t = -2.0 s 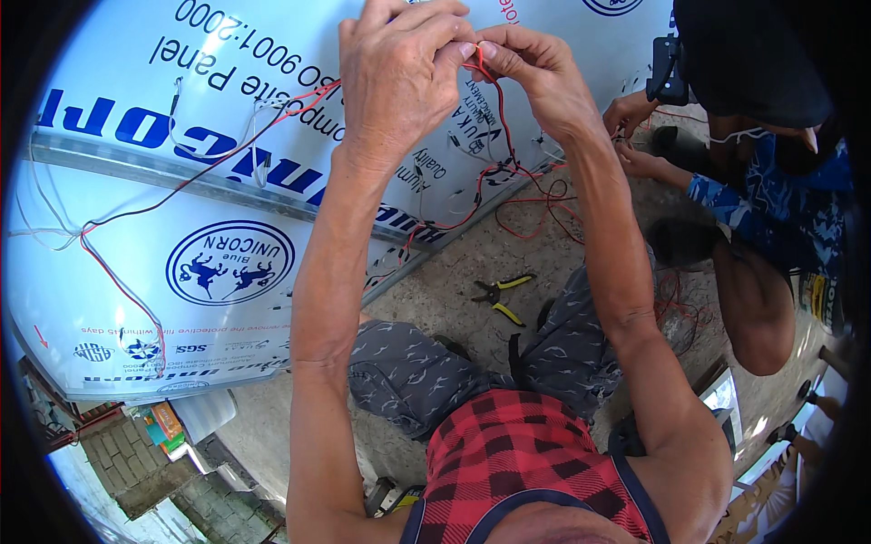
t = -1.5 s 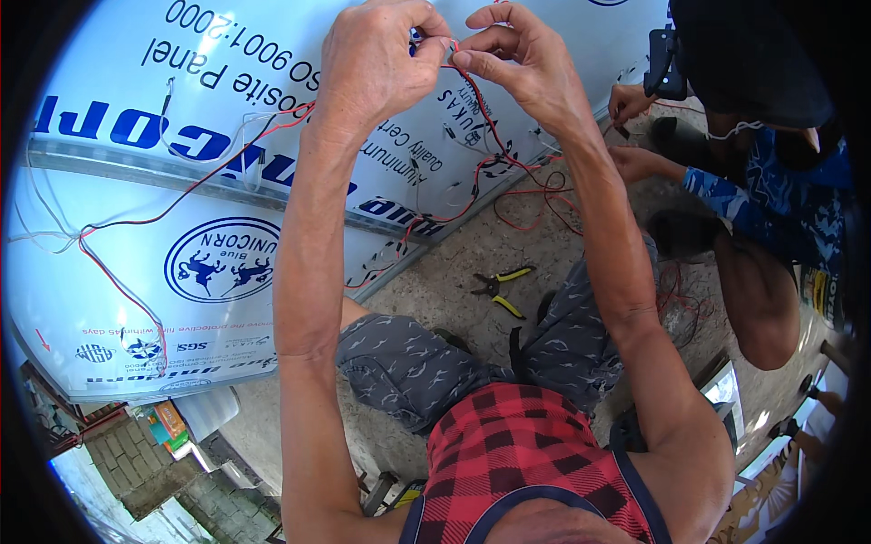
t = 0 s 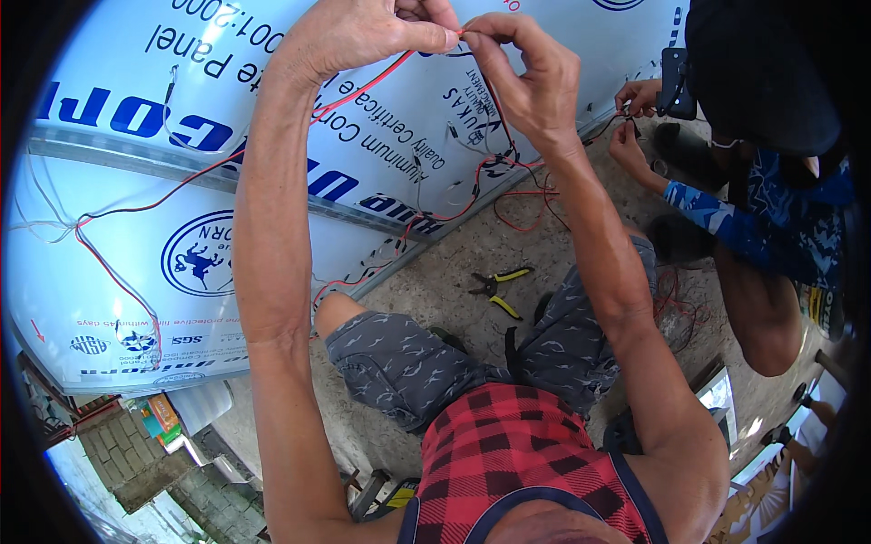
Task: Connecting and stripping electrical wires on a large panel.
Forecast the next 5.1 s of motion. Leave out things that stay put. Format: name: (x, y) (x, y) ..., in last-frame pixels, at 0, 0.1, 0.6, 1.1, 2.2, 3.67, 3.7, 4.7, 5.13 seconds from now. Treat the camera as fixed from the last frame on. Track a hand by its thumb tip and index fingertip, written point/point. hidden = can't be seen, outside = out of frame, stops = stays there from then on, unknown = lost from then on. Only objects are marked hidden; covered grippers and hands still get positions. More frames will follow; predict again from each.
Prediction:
red and black wire: (463, 41) (468, 40) (469, 37) (473, 39) (479, 34) (478, 31) (477, 32) (486, 39) (479, 37)
left hand: (452, 42)/(451, 33) (457, 37)/(456, 30) (457, 31)/(456, 29) (463, 26)/(459, 26) (465, 25)/(459, 36) (458, 21)/(447, 21) (459, 20)/(450, 21) (473, 25)/(467, 22) (467, 30)/(466, 31)
right hand: (469, 42)/(477, 32) (476, 38)/(481, 31) (481, 35)/(483, 26) (486, 35)/(484, 32) (491, 18)/(486, 33) (488, 19)/(489, 27) (487, 25)/(491, 24) (490, 38)/(485, 44) (491, 33)/(501, 22)

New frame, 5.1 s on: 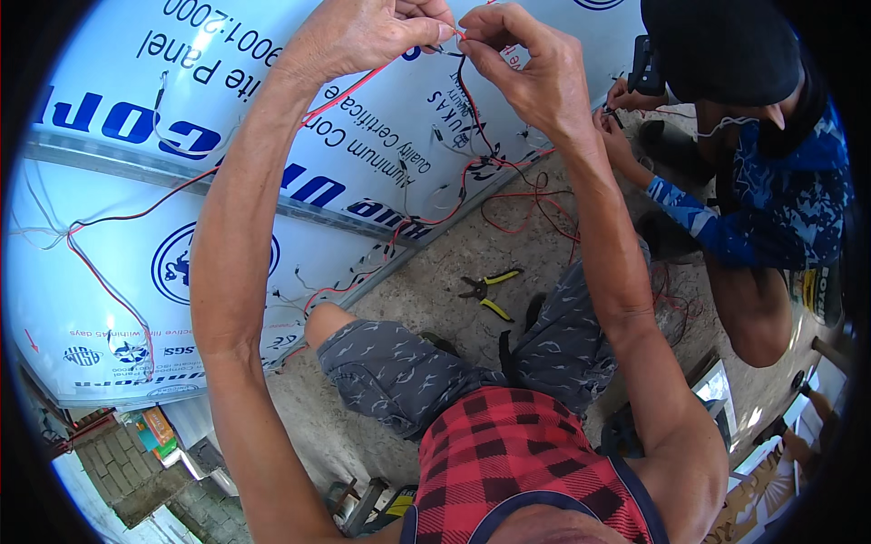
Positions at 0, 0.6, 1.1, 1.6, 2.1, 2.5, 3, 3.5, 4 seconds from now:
right hand: (470, 33)/(479, 22) (460, 43)/(469, 30) (460, 40)/(470, 32) (467, 28)/(460, 45) (461, 40)/(468, 31) (463, 41)/(464, 29) (464, 41)/(457, 53) (464, 39)/(471, 26) (465, 46)/(471, 35)

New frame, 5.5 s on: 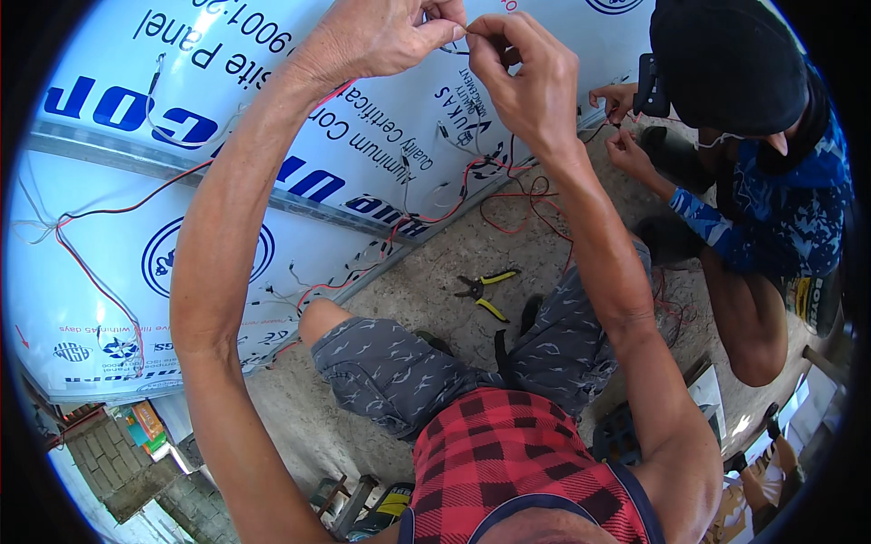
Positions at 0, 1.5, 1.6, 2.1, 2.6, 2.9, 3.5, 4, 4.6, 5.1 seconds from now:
red and black wire: (465, 34) (460, 54) (458, 72) (481, 126) (487, 123) (487, 122) (488, 120) (492, 116) (486, 126) (482, 170)
left hand: (452, 28)/(447, 28) (438, 31)/(441, 20) (435, 31)/(437, 17) (481, 139)/(472, 122) (486, 130)/(484, 126) (488, 129)/(483, 123) (491, 129)/(487, 124) (493, 126)/(493, 128) (471, 127)/(469, 126) (478, 110)/(475, 106)
right hand: (472, 42)/(474, 37) (470, 47)/(455, 51) (475, 66)/(456, 73) (487, 137)/(483, 132) (498, 134)/(494, 126) (499, 129)/(495, 125) (495, 129)/(496, 121) (503, 120)/(501, 123) (504, 111)/(505, 113) (504, 126)/(513, 117)

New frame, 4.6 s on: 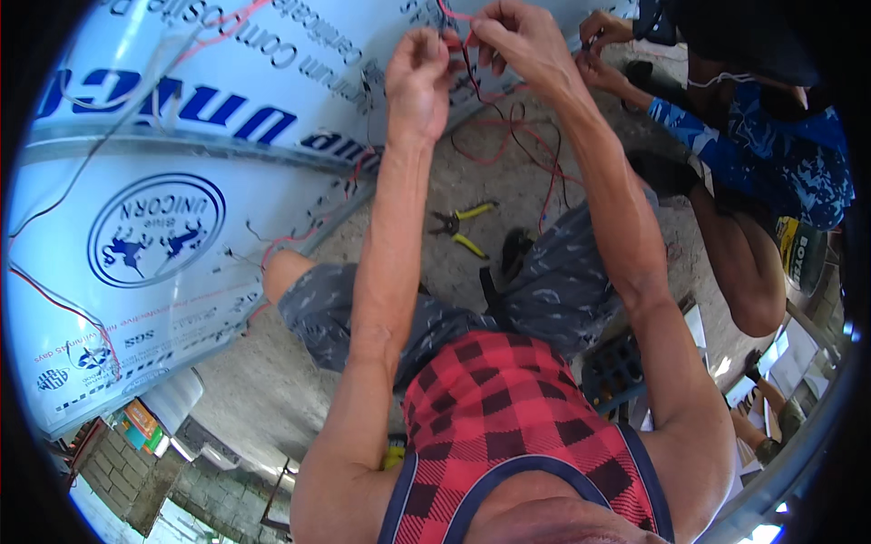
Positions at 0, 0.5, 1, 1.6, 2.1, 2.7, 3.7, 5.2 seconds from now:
yellow-handled wire stripper: (456, 224) (456, 224) (454, 219) (453, 230) (477, 96) (445, 75) (444, 71) (479, 53)
red and black wire: (460, 38) (457, 86) (439, 87) (439, 13) (428, 26) (412, 28) (417, 28) (440, 7)
left hand: (442, 38)/(440, 37) (451, 18)/(447, 14) (428, 24)/(427, 23) (422, 15)/(418, 10) (415, 29)/(409, 21) (403, 34)/(398, 29) (407, 31)/(403, 25) (431, 13)/(432, 14)
right hand: (481, 23)/(481, 25) (482, 37)/(492, 28) (467, 236)/(466, 219) (471, 246)/(471, 225) (504, 120)/(472, 146) (456, 92)/(432, 119) (445, 97)/(447, 130) (473, 85)/(466, 114)

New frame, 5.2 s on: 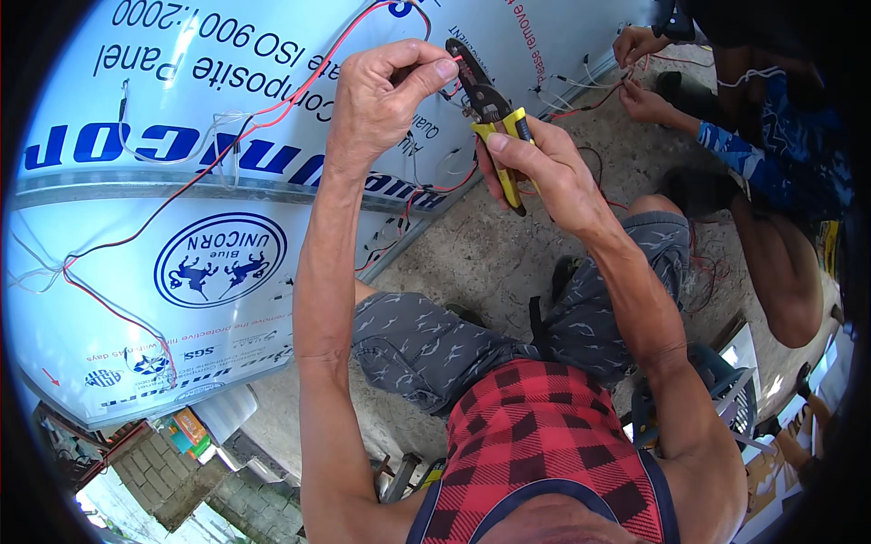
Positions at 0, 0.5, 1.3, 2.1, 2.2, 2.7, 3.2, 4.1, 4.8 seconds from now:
yellow-handled wire stripper: (491, 109) (501, 119) (522, 112) (525, 88) (523, 87) (524, 88) (523, 90) (526, 91) (508, 213)
red and black wire: (457, 61) (455, 55) (468, 18) (494, 31) (494, 32) (495, 37) (490, 45) (491, 43) (475, 85)
left hand: (450, 69)/(452, 68) (447, 58)/(444, 61) (451, 15)/(461, 12) (484, 42)/(483, 34) (487, 42)/(485, 36) (486, 46)/(482, 39) (485, 45)/(481, 41) (490, 41)/(494, 37) (459, 84)/(474, 78)
right hand: (494, 137)/(493, 161) (506, 150)/(514, 162) (541, 162)/(539, 171) (530, 122)/(517, 131) (529, 122)/(515, 130) (526, 123)/(518, 134) (521, 121)/(535, 133) (532, 124)/(521, 144) (523, 230)/(523, 213)

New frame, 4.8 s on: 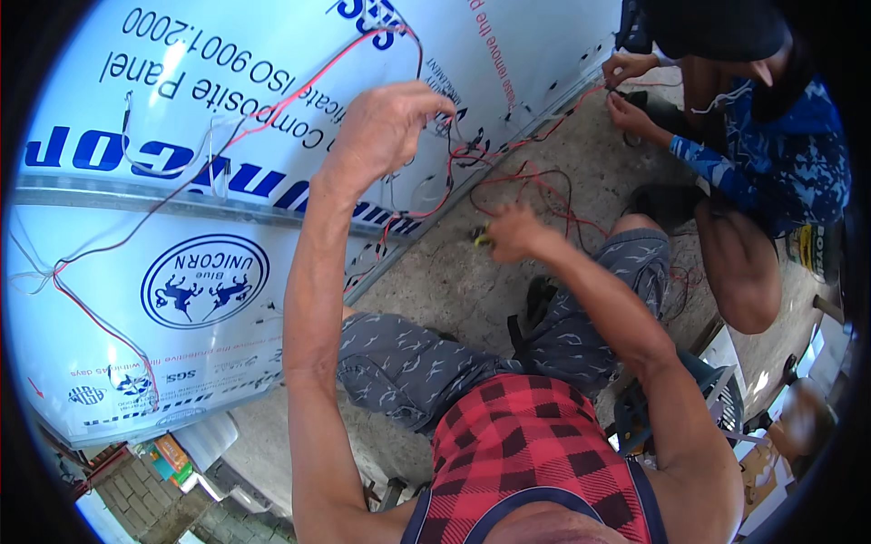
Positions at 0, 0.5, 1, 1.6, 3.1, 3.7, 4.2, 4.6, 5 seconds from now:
yellow-handled wire stripper: (482, 238) (488, 265) stops
red and black wire: (450, 117) (448, 106) (478, 108) (474, 65) outside (469, 62) stops
left hand: (437, 116)/(451, 110) (429, 107)/(446, 64) (466, 108)/(475, 63) (472, 71)/(470, 54) outside outside outside outside outside
right hand: (496, 253)/(496, 237) (467, 255)/(468, 253) (500, 118)/(491, 107) (497, 62)/(485, 58) outside outside outside outside (470, 60)/(459, 53)

